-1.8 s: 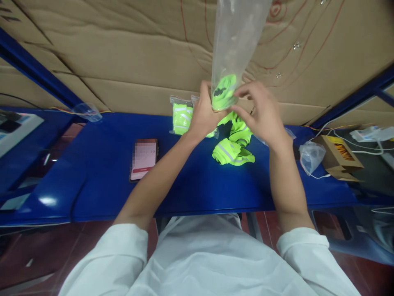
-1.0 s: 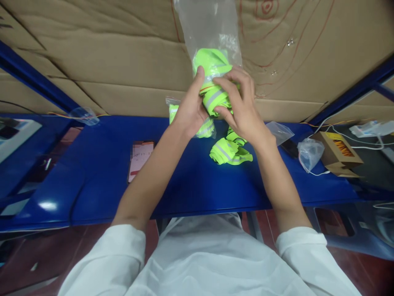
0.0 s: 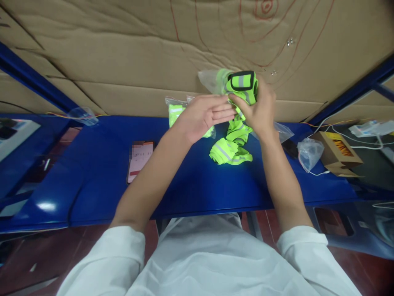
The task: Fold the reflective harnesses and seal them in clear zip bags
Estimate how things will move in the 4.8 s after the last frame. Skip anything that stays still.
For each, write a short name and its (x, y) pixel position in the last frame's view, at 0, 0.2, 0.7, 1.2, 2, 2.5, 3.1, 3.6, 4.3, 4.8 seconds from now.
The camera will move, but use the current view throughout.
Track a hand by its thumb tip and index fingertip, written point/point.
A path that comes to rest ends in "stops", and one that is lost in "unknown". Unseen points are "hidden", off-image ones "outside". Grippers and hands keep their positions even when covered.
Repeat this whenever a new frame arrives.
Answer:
clear zip bag: (214, 81) (205, 82) (216, 87) (204, 85) (197, 92) (207, 103) (197, 100) (198, 123) (209, 132) (220, 127)
neon reflective harness: (238, 89) (234, 88) (236, 89) (240, 84) (231, 93) (226, 105) (208, 89) (201, 122) (206, 140) (218, 135)
left hand: (229, 92)/(227, 98) (233, 100)/(218, 93) (235, 90)/(216, 101) (248, 113)/(237, 81) (238, 124)/(233, 68) (241, 124)/(240, 85) (238, 102)/(223, 79) unknown
right hand: (229, 95)/(237, 79) (229, 96)/(232, 79) (225, 104)/(227, 87) (229, 97)/(233, 84) (246, 91)/(234, 71) (252, 88)/(237, 86) (234, 112)/(210, 73) (215, 137)/(216, 130) (216, 148)/(227, 143) (240, 111)/(246, 111)

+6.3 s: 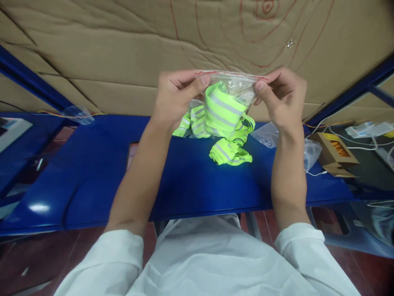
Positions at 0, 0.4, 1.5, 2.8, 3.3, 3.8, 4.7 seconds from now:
clear zip bag: (227, 104) (222, 105) (218, 117) (220, 122) (220, 125) (218, 117) (193, 132)
neon reflective harness: (223, 111) (219, 113) (219, 121) (221, 125) (220, 128) (217, 121) (192, 135)
left hand: (218, 78)/(216, 76) (218, 68)/(218, 82) (228, 91)/(225, 93) (233, 97)/(225, 99) (228, 104)/(224, 107) (223, 92)/(214, 96) (192, 106)/(189, 106)
right hand: (252, 82)/(256, 88) (246, 88)/(247, 90) (234, 95)/(235, 101) (226, 100)/(230, 104) (222, 104)/(229, 107) (231, 105)/(235, 105) (291, 122)/(292, 119)

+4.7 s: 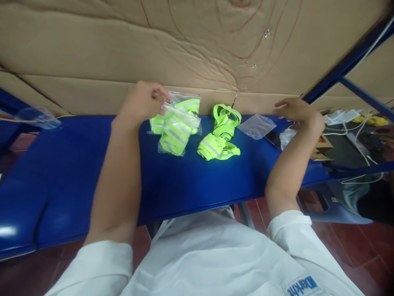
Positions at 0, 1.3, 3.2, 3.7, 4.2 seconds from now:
clear zip bag: (177, 130) (176, 143) stops
neon reflective harness: (177, 133) (177, 144) stops
neon reflective harness with black buckle: (217, 148) (205, 96) (221, 126) (201, 121) (217, 114)
right hand: (274, 114)/(274, 111) (213, 123)/(206, 114) (228, 112)/(236, 117) (193, 150)/(219, 148) (220, 103)/(224, 109)

